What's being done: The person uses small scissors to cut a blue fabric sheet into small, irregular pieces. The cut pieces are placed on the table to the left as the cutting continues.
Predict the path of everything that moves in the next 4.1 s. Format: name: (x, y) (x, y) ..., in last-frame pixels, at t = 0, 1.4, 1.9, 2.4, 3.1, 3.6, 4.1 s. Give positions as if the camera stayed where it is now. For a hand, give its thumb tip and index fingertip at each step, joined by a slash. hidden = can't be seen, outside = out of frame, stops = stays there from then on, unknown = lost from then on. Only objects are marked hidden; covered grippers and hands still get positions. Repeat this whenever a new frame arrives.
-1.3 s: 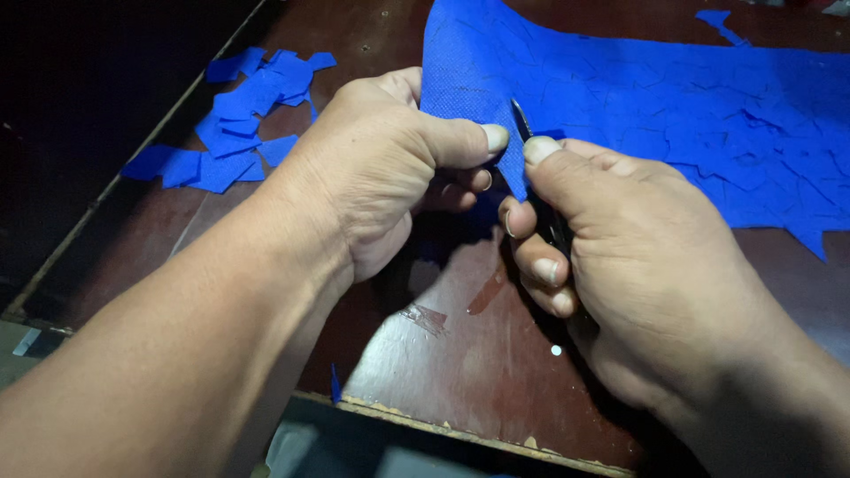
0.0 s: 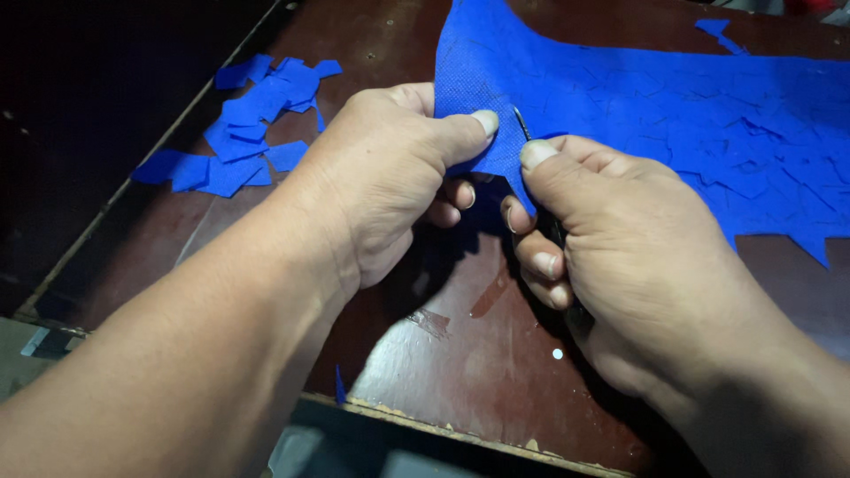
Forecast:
small black scissors: (545, 199) (693, 177) (694, 175) (636, 136) (589, 124) (577, 112) (569, 116)
large blue fabric sheet: (671, 126) (636, 216) (650, 209) (638, 216) (634, 210) (632, 203) (627, 202)
left hand: (496, 117)/(489, 132) (480, 118)/(484, 107) (471, 101)/(483, 87) (499, 61)/(492, 59) (507, 54)/(497, 59) (507, 59)/(494, 61) (511, 62)/(488, 59)
right hand: (524, 148)/(527, 183) (686, 148)/(666, 182) (697, 106)/(659, 148) (623, 78)/(579, 111) (580, 70)/(536, 122) (552, 70)/(530, 107) (542, 71)/(530, 103)

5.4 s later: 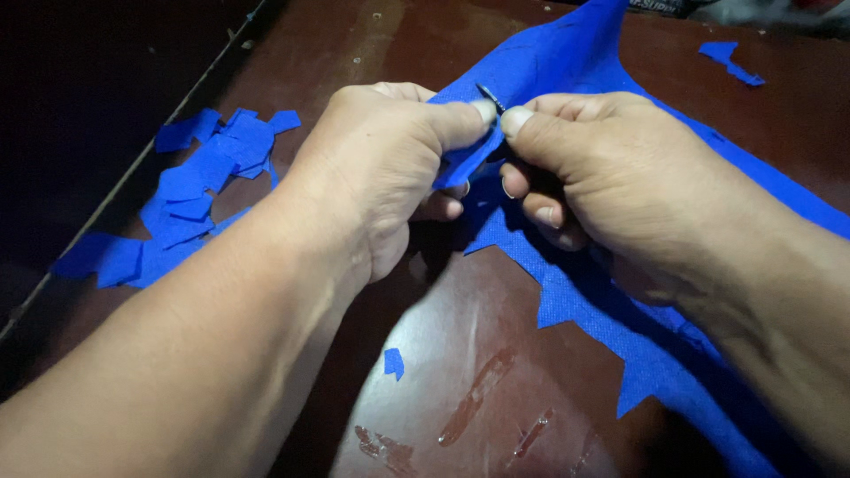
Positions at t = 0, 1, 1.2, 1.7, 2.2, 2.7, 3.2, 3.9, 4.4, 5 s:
small black scissors: (538, 173) (557, 107) (583, 109) (592, 146) (587, 146) (563, 177) (569, 174) (572, 178) (577, 174) (614, 123)
large blue fabric sheet: (604, 285) (641, 325) stops
small irregular blue fabric piece: hidden (498, 170) (511, 137) (482, 93) (476, 89) (482, 93) (496, 100) (504, 103) (514, 111) (519, 119)
left hand: (495, 108)/(470, 125) (498, 172)/(451, 147) (508, 164)/(483, 145) (474, 113)/(452, 109) (457, 96)/(442, 103) (467, 99)/(446, 103) (484, 106)/(458, 107) (495, 114)/(461, 107) (494, 118)/(463, 118) (519, 136)/(478, 150)
right hand: (501, 117)/(514, 159) (510, 117)/(539, 135) (528, 128)/(552, 122) (596, 64)/(540, 108) (587, 82)/(537, 97) (544, 114)/(514, 149) (550, 113)/(527, 144) (547, 108)/(544, 158) (552, 104)/(556, 140) (548, 132)/(578, 112)

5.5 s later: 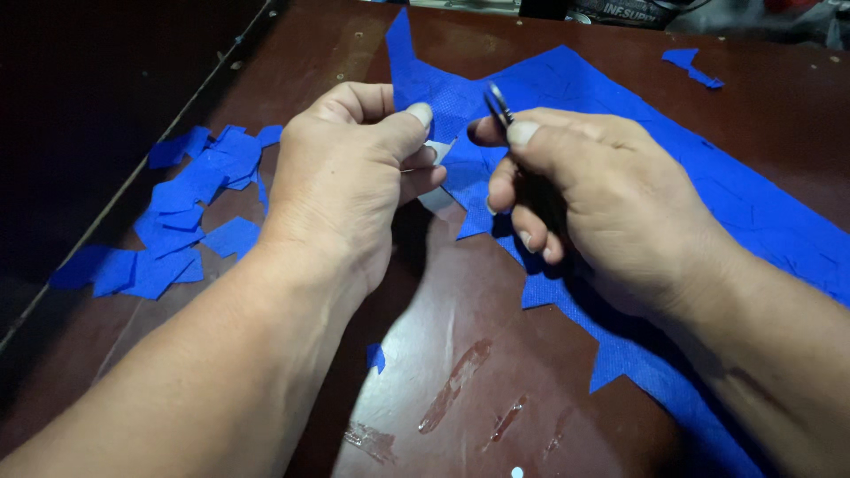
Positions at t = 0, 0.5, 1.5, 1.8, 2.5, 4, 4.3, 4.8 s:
left hand: (428, 106)/(415, 106) (400, 91)/(401, 101) (432, 110)/(427, 103) (430, 120)/(420, 101) (442, 118)/(419, 111) (445, 119)/(438, 119) (447, 124)/(439, 120) (433, 116)/(421, 129)
right hand: (515, 122)/(473, 142) (493, 140)/(457, 166) (493, 140)/(464, 170) (494, 136)/(467, 165) (498, 134)/(472, 159) (495, 143)/(473, 171) (486, 152)/(504, 184) (513, 129)/(473, 157)

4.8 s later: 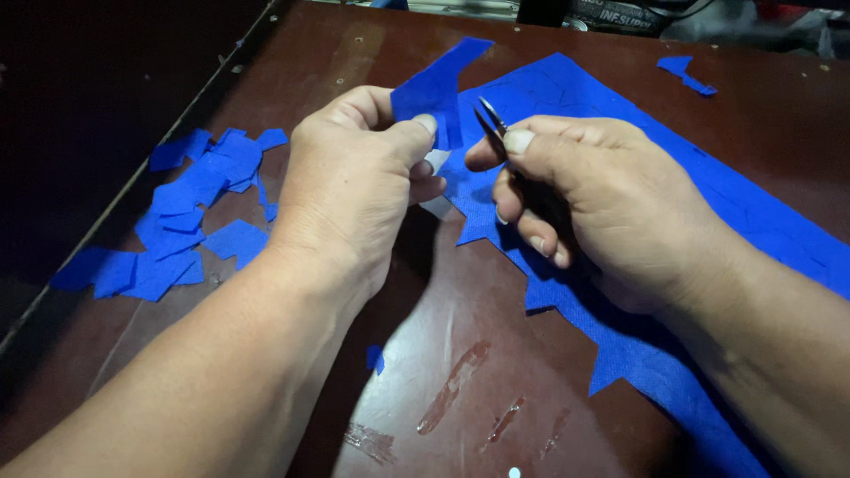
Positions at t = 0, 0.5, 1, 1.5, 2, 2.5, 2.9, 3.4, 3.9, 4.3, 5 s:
small black scissors: (527, 186) (522, 196) (523, 198) (518, 198) (514, 202) (513, 199) (516, 200) (520, 199) stops
small irregular blue fabric piece: (430, 97) (438, 90) (445, 95) (457, 95) (463, 105) (462, 107) (445, 108) (445, 102) (432, 101) (451, 107) (459, 106)
left hand: (433, 121)/(420, 134) (426, 101)/(417, 124) (432, 109)/(417, 117) (442, 108)/(425, 139) (448, 118)/(427, 140) (441, 113)/(429, 128) (434, 131)/(431, 120) (439, 124)/(425, 120) (423, 117)/(413, 113) (445, 125)/(434, 123) (459, 128)/(439, 132)
right hand: (511, 134)/(471, 161) (494, 149)/(461, 180) (495, 146)/(465, 175) (488, 152)/(464, 182) (484, 161)/(468, 184) (486, 159)/(466, 184) (484, 154)/(483, 190) (490, 150)/(484, 185) (494, 142)/(470, 173) (492, 145)/(504, 194) (495, 143)/(502, 194)

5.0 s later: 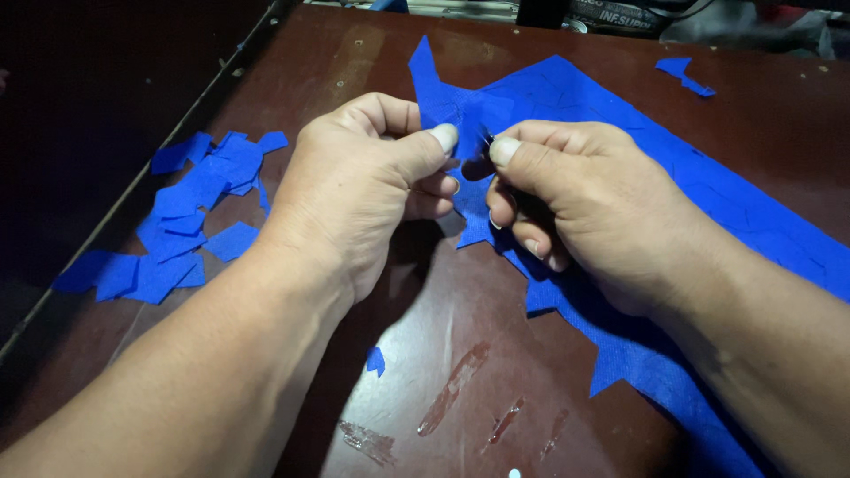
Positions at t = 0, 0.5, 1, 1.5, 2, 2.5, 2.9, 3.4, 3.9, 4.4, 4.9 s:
small irregular blue fabric piece: (457, 109) (464, 115) (468, 115) (461, 112) (445, 113) (453, 131) (452, 135) (450, 123) (460, 130) stops
left hand: (457, 130)/(437, 135) (465, 132)/(442, 143) (473, 128)/(438, 155) (476, 129)/(444, 157) (443, 129)/(436, 136) (444, 119)/(437, 148) (447, 116)/(438, 143) (441, 111)/(432, 135) (454, 113)/(443, 142) (458, 124)/(446, 149) (455, 137)/(445, 145)
right hand: (493, 145)/(500, 196) (491, 145)/(501, 196) (493, 146)/(503, 183) (492, 146)/(502, 180) (497, 137)/(476, 168) (490, 154)/(498, 201) (494, 150)/(495, 199) (496, 153)/(480, 196) (494, 149)/(495, 198) (487, 152)/(501, 205) (492, 150)/(503, 199)

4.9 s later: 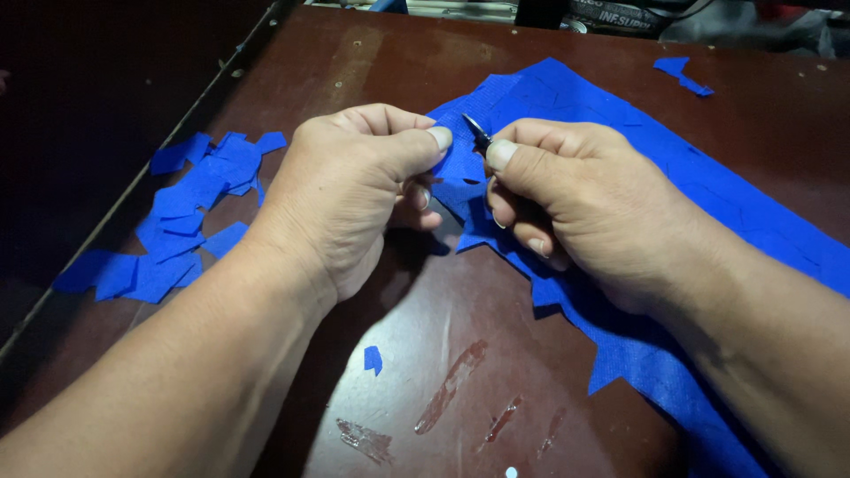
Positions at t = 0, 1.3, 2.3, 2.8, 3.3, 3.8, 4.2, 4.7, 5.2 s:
small black scissors: (521, 199) (517, 199) (521, 197) (518, 199) (522, 196) (521, 197) (535, 180) (529, 187) (527, 192)
small irregular blue fabric piece: (461, 133) (438, 117) (460, 133) (460, 135) (465, 137) (466, 140) (456, 140) (441, 124) (454, 127)
left hand: (453, 136)/(443, 144) (423, 118)/(400, 134) (449, 134)/(432, 145) (450, 133)/(432, 144) (454, 133)/(438, 150) (457, 136)/(439, 152) (445, 131)/(431, 138) (426, 125)/(419, 124) (442, 136)/(433, 125)
right hand: (489, 149)/(501, 198) (489, 156)/(470, 187) (488, 145)/(503, 191) (486, 150)/(504, 188) (490, 143)/(504, 192) (487, 146)/(504, 196) (507, 122)/(491, 147) (503, 126)/(474, 159) (504, 139)/(499, 197)

